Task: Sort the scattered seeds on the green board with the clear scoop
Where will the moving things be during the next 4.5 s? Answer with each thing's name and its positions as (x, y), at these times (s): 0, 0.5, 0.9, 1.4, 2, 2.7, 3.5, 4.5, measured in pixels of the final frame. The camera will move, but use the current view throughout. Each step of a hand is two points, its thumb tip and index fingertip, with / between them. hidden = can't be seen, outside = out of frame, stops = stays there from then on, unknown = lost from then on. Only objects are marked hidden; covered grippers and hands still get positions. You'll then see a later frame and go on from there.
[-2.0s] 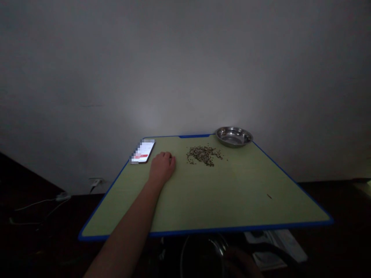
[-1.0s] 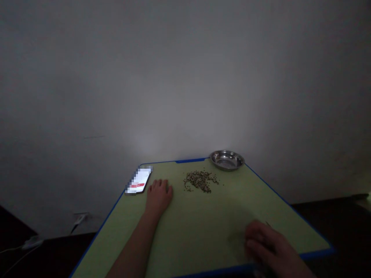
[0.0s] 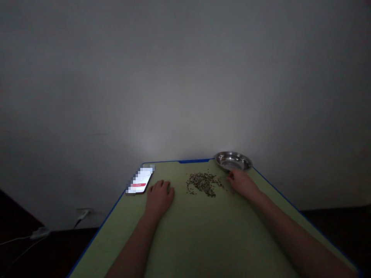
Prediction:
clear semicircular plastic scoop (protractor): (228, 184) (218, 193) (223, 188) (217, 197) (220, 189) (219, 210) (221, 213) (227, 220)
right hand: (228, 178)/(229, 179) (216, 185)/(216, 187) (224, 182)/(225, 184) (217, 189)/(218, 192) (222, 185)/(222, 187) (214, 202)/(215, 204) (219, 205)/(220, 207) (221, 213)/(224, 216)

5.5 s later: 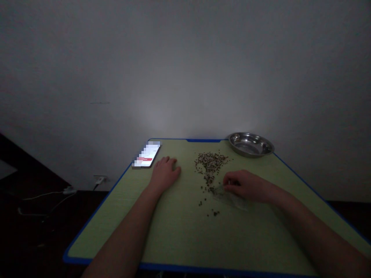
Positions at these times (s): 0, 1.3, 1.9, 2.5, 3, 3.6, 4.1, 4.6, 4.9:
clear semicircular plastic scoop (protractor): (230, 198) (218, 178) (235, 184) (226, 183) (222, 185) (218, 186) (217, 181) (219, 182) (216, 187)
right hand: (225, 188)/(226, 190) (220, 174)/(219, 173) (232, 176)/(232, 175) (225, 174)/(227, 175) (229, 185)/(220, 188) (228, 187)/(217, 189) (227, 182)/(213, 178) (229, 184)/(216, 183) (228, 188)/(214, 190)

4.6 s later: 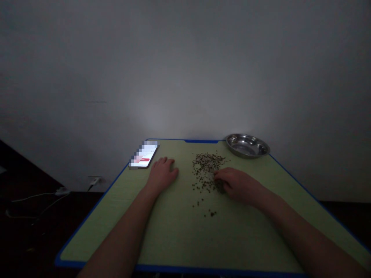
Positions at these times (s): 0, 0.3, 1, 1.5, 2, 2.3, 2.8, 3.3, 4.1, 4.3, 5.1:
clear semicircular plastic scoop (protractor): (216, 182) (213, 187) (219, 183) (219, 179) (221, 177) (227, 174) (233, 182) (226, 189) (231, 194) (234, 203) (233, 202)
right hand: (226, 184)/(213, 184) (224, 189)/(211, 191) (223, 190)/(222, 181) (224, 185)/(224, 177) (227, 178)/(228, 174) (228, 174)/(230, 173) (230, 183)/(226, 179) (226, 191)/(222, 191) (232, 192)/(227, 192) (235, 198)/(231, 200) (233, 196)/(229, 198)

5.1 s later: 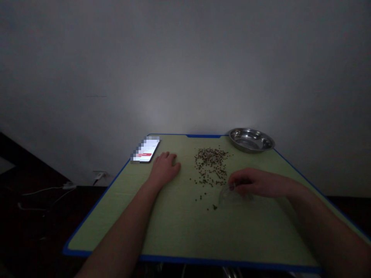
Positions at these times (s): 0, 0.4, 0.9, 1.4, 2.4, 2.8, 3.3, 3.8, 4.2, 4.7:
clear semicircular plastic scoop (protractor): (235, 195) (230, 190) (228, 195) (227, 190) (226, 175) (230, 179) (232, 181) (233, 180) (236, 178) (234, 182)
right hand: (236, 190)/(232, 192) (232, 187)/(227, 187) (231, 194)/(225, 195) (230, 189)/(227, 190) (230, 176)/(225, 176) (233, 177)/(228, 178) (234, 179)/(229, 180) stops

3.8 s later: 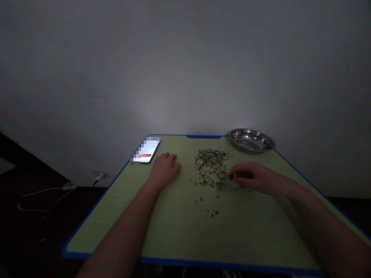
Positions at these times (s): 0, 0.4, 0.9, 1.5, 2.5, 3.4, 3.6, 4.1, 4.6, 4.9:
clear semicircular plastic scoop (protractor): (233, 181) (237, 179) (234, 183) (221, 188) (207, 211) (212, 244) (214, 243) (222, 228) (247, 163) (224, 150)
right hand: (235, 180)/(230, 181) (238, 179)/(234, 180) (237, 180)/(232, 182) (226, 187)/(225, 188) (209, 204)/(207, 206) (215, 235)/(215, 239) (217, 236)/(215, 240) (226, 222)/(225, 225) (246, 161)/(244, 160) (228, 149)/(226, 149)

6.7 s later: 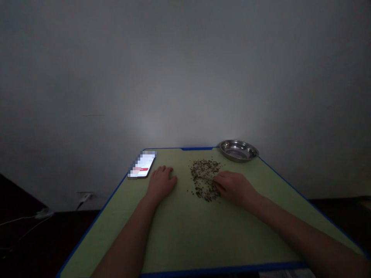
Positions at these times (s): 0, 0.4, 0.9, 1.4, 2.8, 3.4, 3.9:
clear semicircular plastic scoop (protractor): (209, 182) (214, 207) (221, 208) (223, 209) (210, 199) (245, 195) (226, 190)
right hand: (217, 184)/(215, 185) (222, 205)/(220, 209) (230, 205)/(227, 208) (221, 203)/(221, 206) (210, 193)/(208, 194) (245, 189)/(243, 191) (225, 185)/(222, 186)

